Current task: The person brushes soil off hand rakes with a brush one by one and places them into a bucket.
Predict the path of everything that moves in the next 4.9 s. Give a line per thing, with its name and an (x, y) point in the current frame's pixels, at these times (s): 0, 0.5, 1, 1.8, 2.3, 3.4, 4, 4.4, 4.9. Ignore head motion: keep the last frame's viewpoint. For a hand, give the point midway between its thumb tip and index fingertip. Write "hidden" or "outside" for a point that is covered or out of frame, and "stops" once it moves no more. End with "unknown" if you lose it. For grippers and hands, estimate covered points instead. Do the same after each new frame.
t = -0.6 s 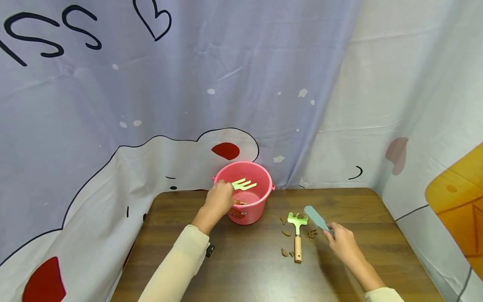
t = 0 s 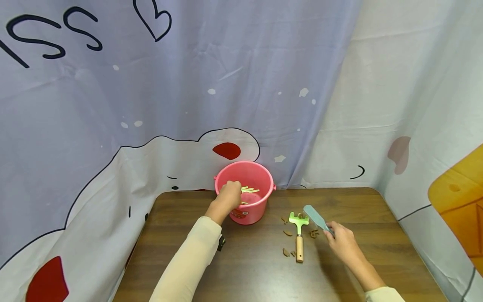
pale green three-pronged hand fork: (244, 190) (245, 198) (246, 200) (242, 198) stops
light blue cleaning brush: (321, 221) (321, 221) (322, 222) (326, 222) (330, 221) (331, 228) (328, 231) stops
left hand: (239, 197) (241, 196) (241, 197) (236, 189) (234, 188) (256, 229) (269, 241) (276, 235) (291, 236)
right hand: (323, 227) (324, 227) (325, 228) (329, 228) (333, 227) (334, 235) (333, 238) stops

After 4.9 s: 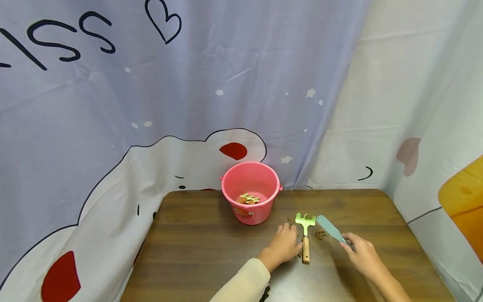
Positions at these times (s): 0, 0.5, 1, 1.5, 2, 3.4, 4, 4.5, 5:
green hand rake with wooden handle: (306, 234) (305, 232) (306, 232) (307, 235) (302, 234) (284, 232) (280, 229) (276, 222) (277, 222)
light blue cleaning brush: (334, 232) (335, 231) (335, 233) (333, 233) (334, 234) (333, 239) (332, 238) (322, 229) (308, 225)
left hand: (297, 236) (309, 241) (306, 241) (302, 240) (299, 241) (277, 230) (276, 229) (271, 221) (271, 222)
right hand: (339, 239) (339, 239) (339, 241) (337, 240) (338, 241) (337, 246) (336, 245) (326, 236) (313, 231)

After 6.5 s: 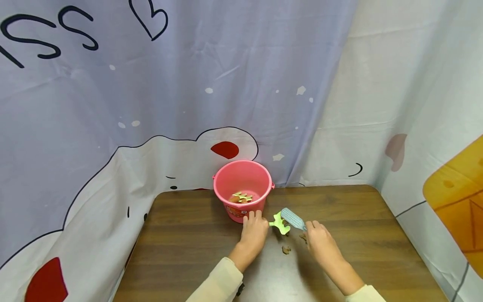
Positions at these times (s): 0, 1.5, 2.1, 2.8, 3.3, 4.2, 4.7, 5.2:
light blue cleaning brush: (299, 222) (304, 222) (295, 223) (296, 225) (307, 220) (291, 225) (295, 227) (312, 223)
right hand: (304, 229) (311, 227) (301, 230) (301, 232) (315, 229) (300, 232) (302, 232) (318, 230)

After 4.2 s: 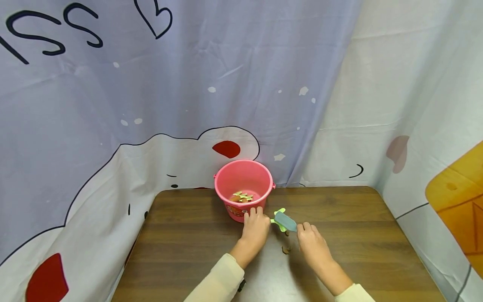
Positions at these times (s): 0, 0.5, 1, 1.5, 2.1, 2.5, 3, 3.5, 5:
light blue cleaning brush: (291, 225) (296, 227) (312, 224) (299, 220) (294, 224) (300, 224) (313, 221) (291, 224) (298, 222)
right hand: (300, 232) (302, 232) (318, 230) (305, 227) (302, 230) (306, 229) (317, 227) (297, 227) (304, 227)

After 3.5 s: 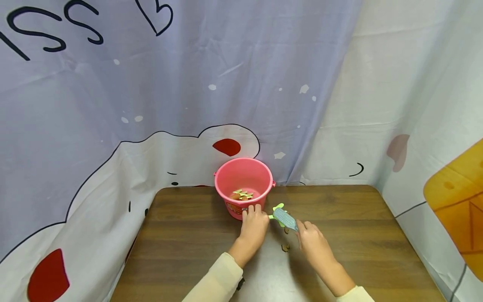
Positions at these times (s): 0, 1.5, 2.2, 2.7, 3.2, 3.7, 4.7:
light blue cleaning brush: (291, 222) (297, 220) (296, 223) (311, 222) (295, 218) (294, 222) (293, 217)
right hand: (297, 226) (303, 225) (302, 225) (316, 226) (301, 222) (299, 227) (300, 221)

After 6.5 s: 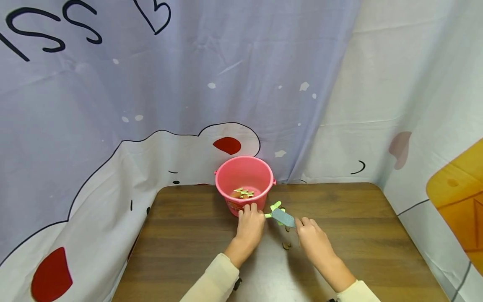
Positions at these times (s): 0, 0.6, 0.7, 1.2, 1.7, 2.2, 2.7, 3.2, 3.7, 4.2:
light blue cleaning brush: (290, 221) (295, 227) (299, 227) (308, 214) (307, 211) (306, 211) (302, 213) (300, 218) (305, 212) (296, 216)
left hand: (257, 213) (256, 212) (256, 213) (257, 218) (264, 221) (265, 224) (265, 220) stops
right hand: (296, 223) (303, 228) (307, 229) (314, 219) (312, 216) (311, 216) (306, 218) (306, 222) (309, 217) (301, 220)

